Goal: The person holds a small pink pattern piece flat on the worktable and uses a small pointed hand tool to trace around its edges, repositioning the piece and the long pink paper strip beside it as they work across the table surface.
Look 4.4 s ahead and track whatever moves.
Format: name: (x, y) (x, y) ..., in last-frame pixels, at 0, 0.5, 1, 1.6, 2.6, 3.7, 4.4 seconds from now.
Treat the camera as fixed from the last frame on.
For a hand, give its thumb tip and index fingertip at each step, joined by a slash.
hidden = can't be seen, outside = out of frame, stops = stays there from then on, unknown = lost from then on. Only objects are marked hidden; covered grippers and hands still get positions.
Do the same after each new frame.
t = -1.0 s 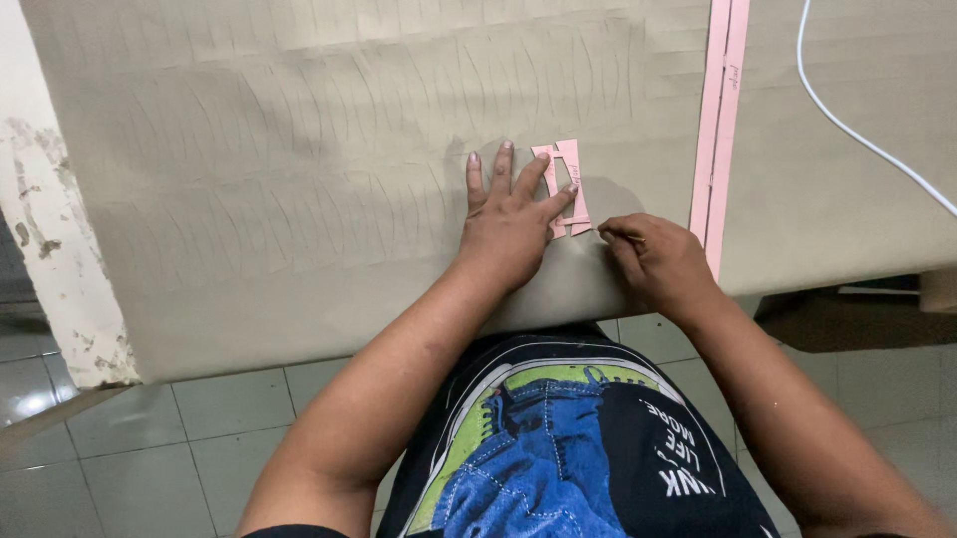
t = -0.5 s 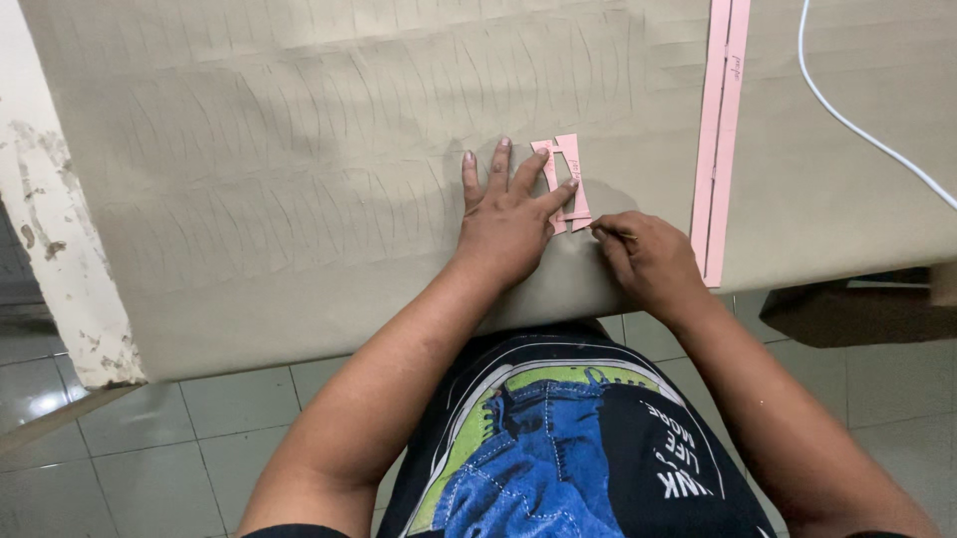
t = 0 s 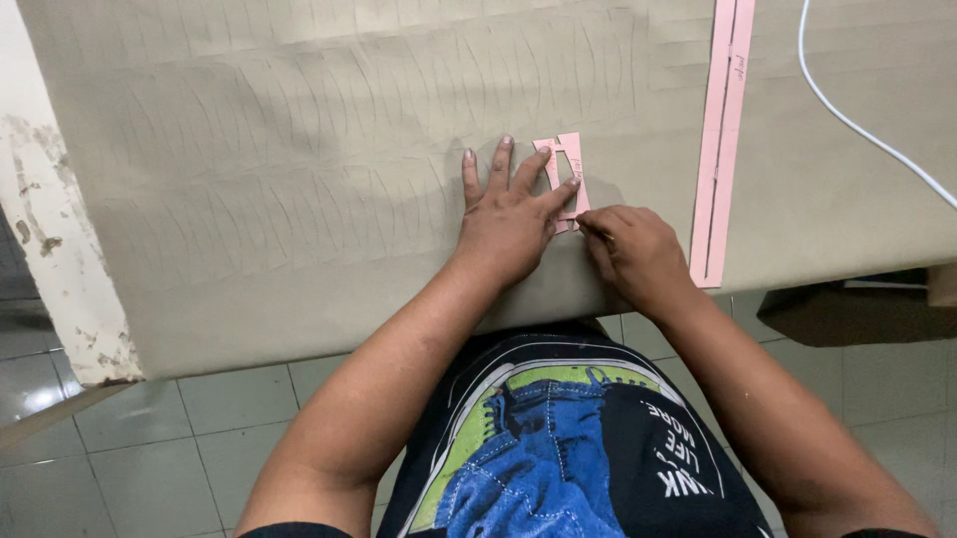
small pink pattern piece: (564, 182) (564, 182) (564, 182) (564, 182) (564, 182) (610, 176) (608, 176)
thin yellow pointed tool: (592, 226) (602, 213) (581, 158) (600, 146) (630, 158) (642, 185) (642, 184)
left hand: (561, 222)/(573, 184) (553, 231)/(552, 163) (552, 231)/(552, 169) (553, 231)/(552, 170) (551, 236)/(550, 171) (586, 232)/(590, 173) (556, 212)/(591, 170)
right hand: (589, 239)/(585, 224) (593, 219)/(593, 211) (577, 166)/(576, 158) (578, 147)/(581, 141) (621, 179)/(606, 175) (629, 195)/(635, 183) (629, 193)/(633, 182)

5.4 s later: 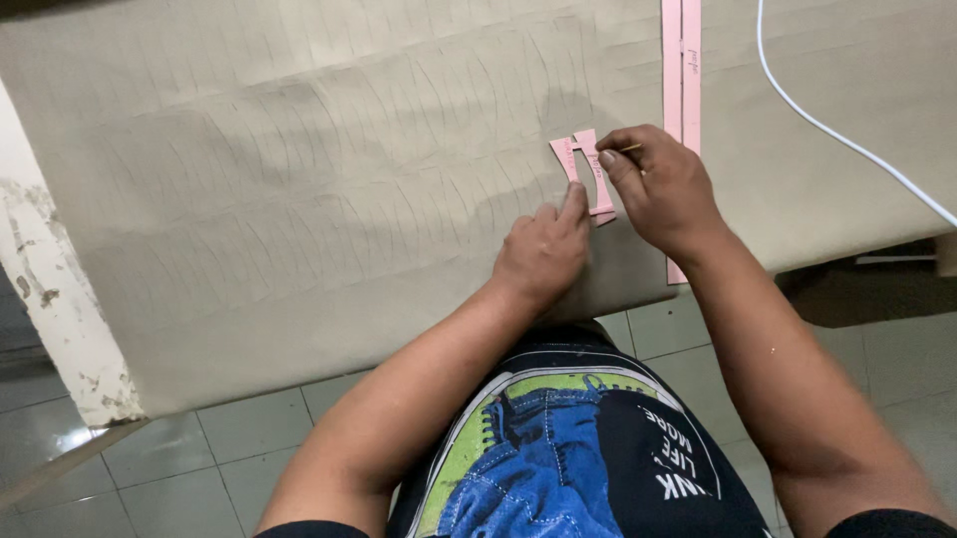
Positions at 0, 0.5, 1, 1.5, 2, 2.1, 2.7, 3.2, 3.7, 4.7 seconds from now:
thin yellow pointed tool: (625, 148) (585, 159) (583, 132) (600, 131) (605, 140) (609, 138) (620, 133) (624, 140) (616, 152) (635, 219)
left hand: (579, 232)/(580, 211) (581, 233)/(579, 214) (574, 224)/(580, 198) (571, 220)/(575, 197) (570, 221)/(574, 198) (571, 222)/(574, 198) (574, 223)/(575, 201) (575, 228)/(575, 201) (572, 222)/(573, 195) (571, 224)/(573, 177)
right hand: (604, 155)/(605, 147) (571, 164)/(577, 162) (567, 139)/(565, 134) (580, 134)/(581, 134) (587, 138)/(590, 138) (590, 138)/(593, 138) (601, 133)/(596, 135) (601, 138)/(595, 134) (598, 148)/(600, 145) (617, 216)/(613, 213)

